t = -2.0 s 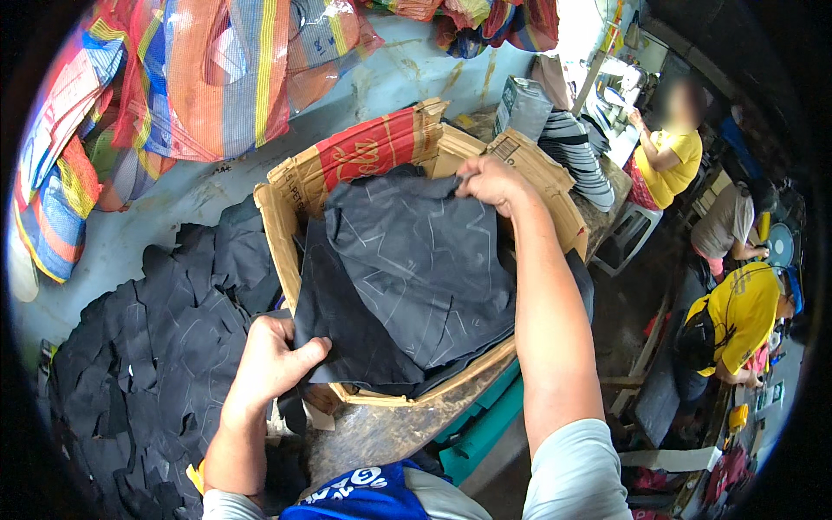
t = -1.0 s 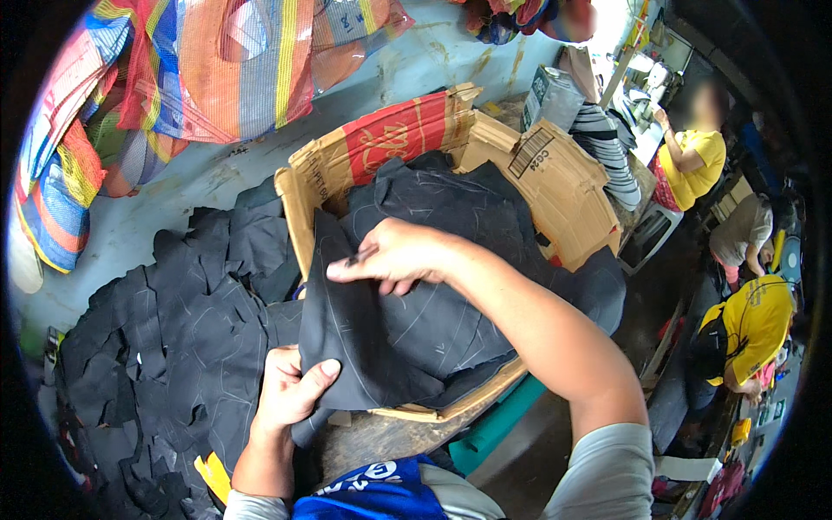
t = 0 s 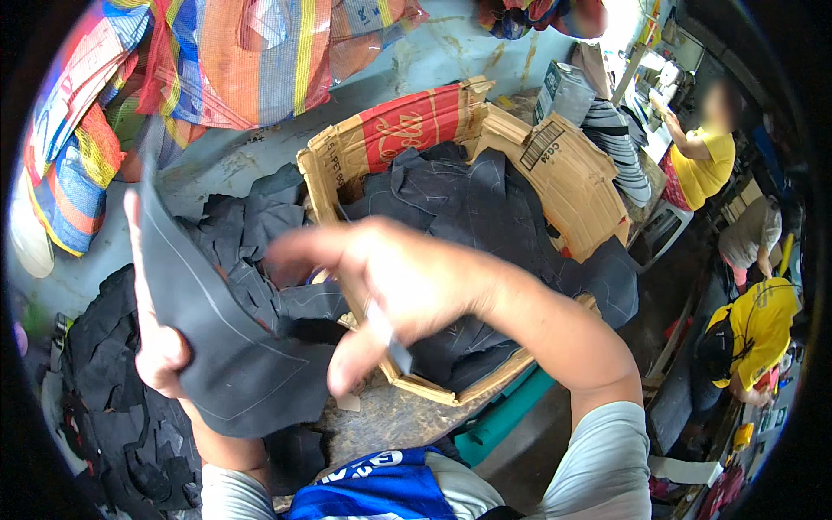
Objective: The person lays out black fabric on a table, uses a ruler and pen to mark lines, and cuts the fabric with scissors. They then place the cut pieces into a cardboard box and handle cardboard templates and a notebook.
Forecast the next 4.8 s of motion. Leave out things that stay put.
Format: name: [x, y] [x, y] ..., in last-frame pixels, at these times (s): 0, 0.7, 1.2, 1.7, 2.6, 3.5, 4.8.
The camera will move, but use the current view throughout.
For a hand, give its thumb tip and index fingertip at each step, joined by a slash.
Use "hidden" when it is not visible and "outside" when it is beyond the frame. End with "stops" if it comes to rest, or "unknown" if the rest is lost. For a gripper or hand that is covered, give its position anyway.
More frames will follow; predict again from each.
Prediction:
black fabric piece with traced outlines: [234, 338] [243, 358] [252, 384] [245, 376] [247, 375] [222, 364] [224, 343]
ballpoint pen: [389, 338] [512, 172] [314, 423] [265, 358] [527, 328] [454, 211] [312, 332]
Coca-Cola cardboard box: [462, 234] [462, 234] [462, 234] [462, 234] [462, 234] [456, 179] [471, 177]
yellow-orange notebook: [218, 461] [218, 461] [218, 461] [218, 461] [218, 461] [267, 438] [276, 441]
left hand: [175, 346]/[158, 208] [228, 384]/[205, 360] [273, 434]/[222, 411] [247, 435]/[223, 423] [279, 455]/[265, 443] [233, 474]/[213, 457] [191, 371]/[190, 367]
right hand: [332, 357]/[294, 254] [495, 169]/[519, 170] [292, 446]/[297, 408] [251, 359]/[254, 357] [491, 306]/[527, 271] [414, 214]/[445, 178] [297, 334]/[301, 319]

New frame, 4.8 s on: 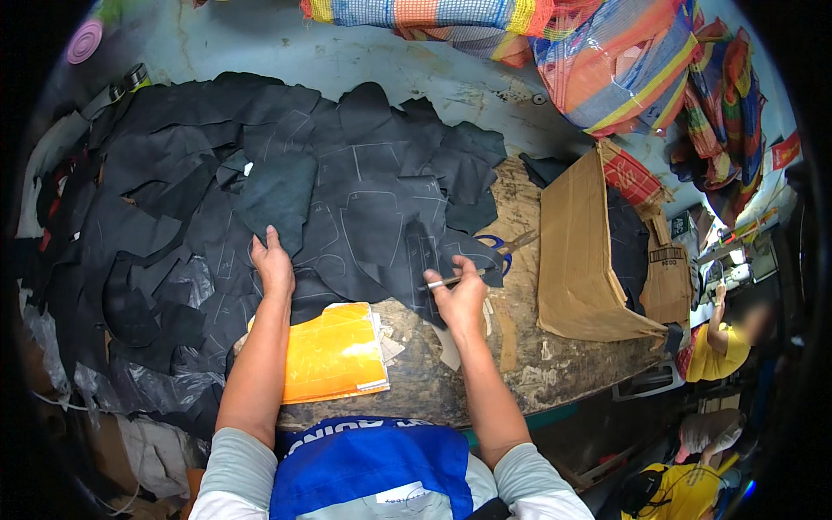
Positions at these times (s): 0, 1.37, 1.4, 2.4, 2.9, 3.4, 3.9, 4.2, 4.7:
black fabric piece with traced outlines: [364, 231] [382, 227] stops
ballpoint pen: [452, 279] [469, 322] [467, 321] [469, 333] [480, 322] [464, 317] [467, 353] [478, 353] [459, 350]
yellow-orange notebook: [331, 354] hidden hidden [354, 395] [342, 357] [326, 330] stops
stack of cream cardboard templates: [449, 346] [449, 346] [449, 346] [454, 340] [456, 337] [453, 347] [458, 376] [462, 384] [421, 400]
pointed brown cardboard template: hidden hidden hidden hidden hidden hidden [464, 330] [472, 327] [426, 333]
angular brown cardboard template: [464, 312] [464, 312] [464, 312] [451, 316] [456, 304] [444, 303] [447, 324] [449, 341] [400, 351]
right hand: [438, 273]/[449, 262] [441, 325]/[487, 301] [438, 326]/[484, 301] [436, 355]/[468, 307] [445, 339]/[490, 309] [435, 333]/[472, 310] [448, 349]/[471, 327] [457, 341]/[471, 319] [449, 321]/[437, 314]

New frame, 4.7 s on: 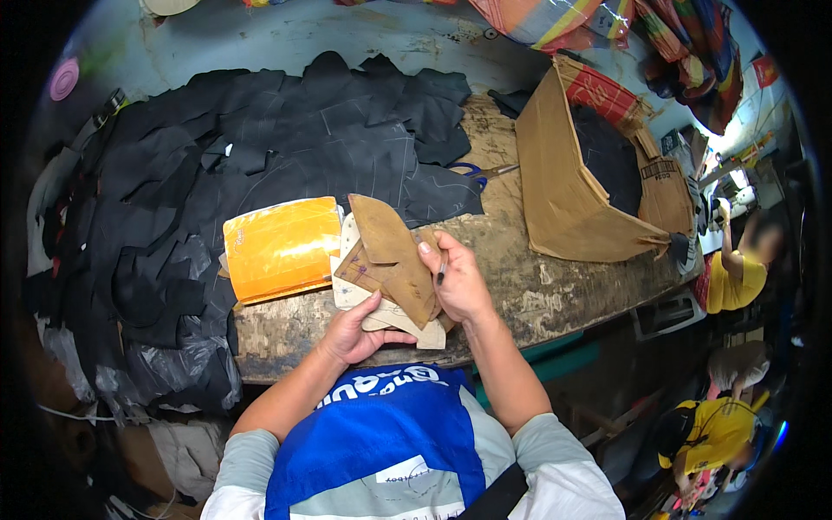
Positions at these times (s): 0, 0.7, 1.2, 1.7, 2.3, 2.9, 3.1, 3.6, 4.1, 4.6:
ballpoint pen: [441, 270] [435, 267] [450, 268] [433, 290] [462, 280] [447, 291] [414, 309] [412, 315] [396, 286] [431, 293]
stack of cream cardboard templates: [370, 289] [360, 280] [363, 278] [359, 271] [335, 278] [334, 279] [341, 284] [338, 285] [327, 285] [313, 290]
pointed brown cardboard template: [385, 238] hidden hidden [484, 248] stops
angular brown cardboard template: [380, 277] [370, 276] [406, 268] [470, 286] stops
straight brown cardboard strip: hidden hidden hidden [406, 274] [431, 285] [420, 295] [381, 306] [388, 318] [342, 333] [326, 338]
narrow cream cardboard strip: [402, 247] [402, 247] [402, 247] [402, 247] [402, 247] [402, 247] [402, 247] [402, 247] [393, 249] [397, 282]
left hand: [375, 292]/[399, 283] [369, 300]/[388, 283] [367, 295]/[388, 280] [361, 291]/[379, 277] [333, 299]/[353, 282] [340, 302]/[356, 284] [348, 308]/[364, 293] [343, 307]/[357, 294] [332, 310]/[337, 291] [317, 320]/[314, 296]
right hand: [424, 241]/[413, 237] [402, 277]/[421, 242] [429, 266]/[439, 245] [404, 298]/[412, 273] [425, 284]/[423, 267] [410, 299]/[411, 278] [383, 317]/[388, 297] [385, 321]/[398, 312] [379, 276]/[395, 270] [429, 297]/[430, 290]

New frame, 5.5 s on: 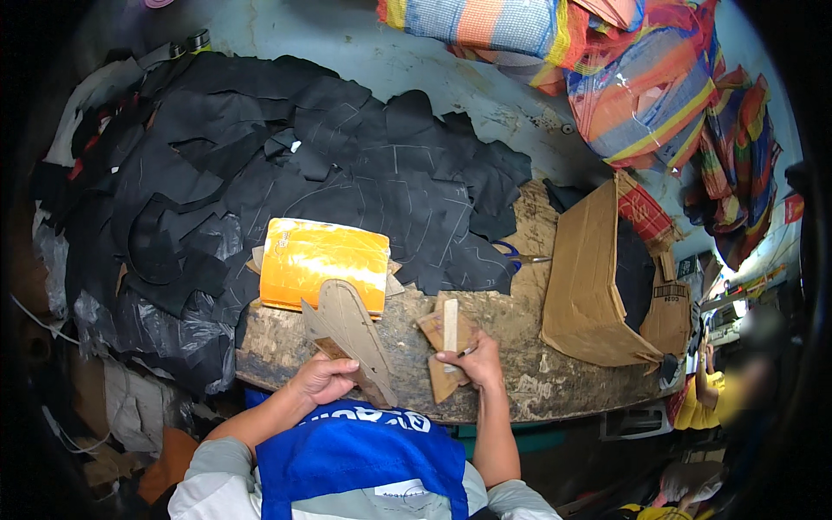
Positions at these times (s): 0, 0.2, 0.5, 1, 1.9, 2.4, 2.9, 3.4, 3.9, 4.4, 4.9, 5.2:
ballpoint pen: [465, 351] [408, 359] [375, 348] [392, 277] [460, 412] [421, 323] [451, 379] [428, 328] [425, 313] [416, 373] [415, 360] [417, 308]
yellow-orange notebook: [325, 264] [325, 264] [325, 264] [338, 273] [369, 366] [366, 366] [369, 378] [368, 370] stops
stack of cream cardboard templates: [348, 335] [348, 336] [318, 319] [281, 293] [230, 286] [249, 301] [242, 326] [254, 321] [243, 309] stops
pointed brown cardboard template: [450, 335] [391, 337] hidden hidden hidden hidden hidden hidden hidden hidden hidden hidden
angular brown cardboard template: [443, 370] [399, 380] [358, 382] [293, 349] [252, 347] hidden hidden hidden hidden hidden hidden hidden
straight brown cardboard strip: [341, 360] [333, 354] [321, 361] [268, 329] [217, 323] hidden hidden hidden [237, 346] stops
narrow cream cardboard strip: [450, 326] [380, 332] hidden hidden hidden hidden hidden hidden hidden hidden hidden hidden
rounded cardboard toe template: hidden hidden hidden hidden hidden hidden [369, 320] [364, 332] [364, 329] [358, 374] [355, 392] [357, 392]
left hand: [353, 365]/[363, 337] [352, 363]/[361, 333] [318, 337]/[326, 320] [277, 311]/[278, 290] [223, 297]/[226, 273] [246, 308]/[255, 271] [235, 330]/[248, 278] [251, 330]/[256, 289] [234, 321]/[238, 294] [237, 308]/[239, 290] [236, 313]/[240, 292] [237, 316]/[243, 295]
right hand: [436, 358]/[456, 332] [386, 358]/[407, 327] [348, 364]/[357, 315] [370, 281]/[387, 250] [429, 428]/[428, 409] [412, 319]/[419, 305] [416, 372]/[415, 365] [397, 338]/[417, 305] [394, 329]/[419, 289] [393, 389]/[402, 378] [386, 377]/[398, 340] [405, 310]/[421, 291]

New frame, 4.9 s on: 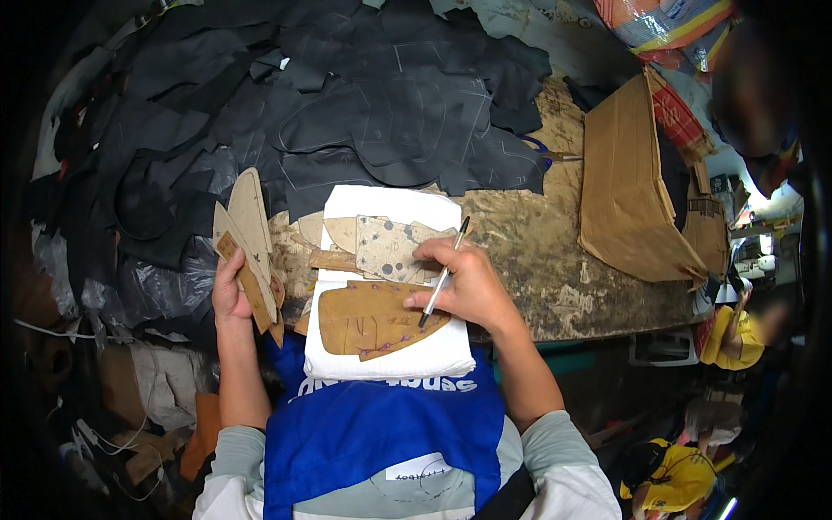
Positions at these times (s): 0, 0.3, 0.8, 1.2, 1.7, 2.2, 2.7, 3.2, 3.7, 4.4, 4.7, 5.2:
ballpoint pen: [445, 272] [441, 214] [475, 331] [436, 232] [466, 293] [453, 334] [446, 334] [457, 314] [451, 240] [471, 338] [477, 322] [471, 269]
yellow-orange notebook: [389, 282] [388, 283] [390, 284] [392, 284] [390, 278] [391, 286] [387, 287] [390, 288] [392, 287] [381, 320] [392, 308] [395, 309]
stack of cream cardboard templates: [248, 243] [250, 246] [240, 251] [276, 257] [245, 255] [268, 259] [270, 255] [273, 263] [273, 265] [269, 266] [284, 252] [256, 265]
straight brown cardboard strip: [246, 281] [245, 282] [238, 282] [267, 289] hidden hidden hidden hidden hidden hidden hidden hidden
perforated beige cardboard template: hidden hidden hidden hidden [376, 289] [394, 324] [387, 325] [389, 311] hidden hidden hidden hidden
left hand: [240, 251]/[243, 229] [241, 254]/[246, 230] [229, 253]/[240, 234] [264, 271]/[279, 241] [237, 258]/[244, 228] [256, 265]/[272, 242] [260, 264]/[275, 223] [261, 271]/[275, 232] [262, 274]/[276, 240] [258, 278]/[271, 244] [274, 261]/[284, 229] [250, 279]/[256, 233]
right hand: [413, 296]/[423, 251] [428, 217]/[444, 194] [451, 349]/[455, 340] [409, 264]/[425, 206] [444, 309]/[439, 300] [439, 365]/[437, 358] [434, 371]/[424, 349] [440, 345]/[423, 317] [438, 236]/[431, 220] [451, 350]/[433, 344] [437, 360]/[441, 307] [443, 286]/[443, 258]

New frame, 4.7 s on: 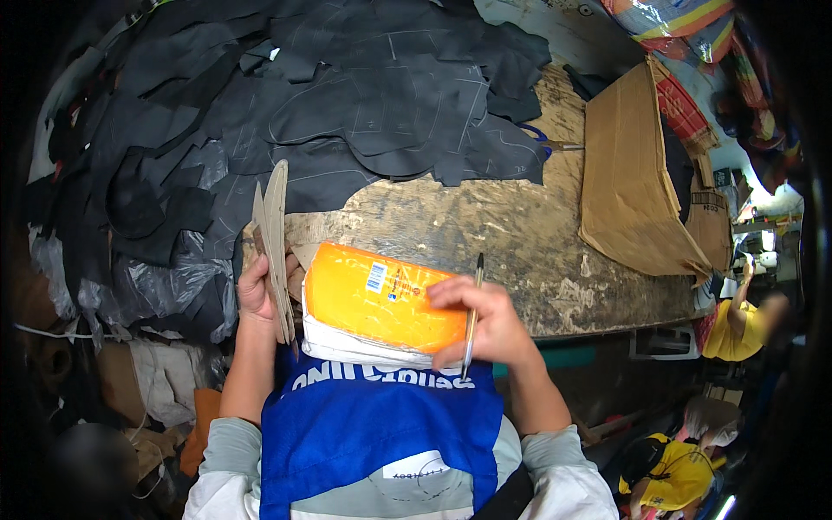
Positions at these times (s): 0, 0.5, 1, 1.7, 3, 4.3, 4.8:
ballpoint pen: [472, 318] [467, 263] [472, 262] [477, 260] [489, 244] [574, 240] [555, 263]
yellow-orange notebook: [383, 304] [388, 303] [392, 273] [391, 271] [401, 276] [401, 268] [402, 263]
stack of cream cardboard templates: [274, 247] [246, 261] [251, 278] [237, 235] [241, 220] stops
curved brown cardboard strip: hidden hidden hidden [386, 231] [405, 242] [450, 226] [535, 211]
left hand: [263, 257]/[274, 223] [240, 275]/[246, 228] [247, 300]/[258, 233] [227, 240]/[224, 216] [340, 347]/[351, 319] [336, 351]/[346, 341] [333, 290]/[334, 286]
right hand: [431, 357]/[435, 303] [438, 280]/[438, 251] [456, 240]/[460, 227] [456, 245]/[460, 229] [449, 226]/[450, 203] [525, 219]/[535, 201] [533, 251]/[547, 227]

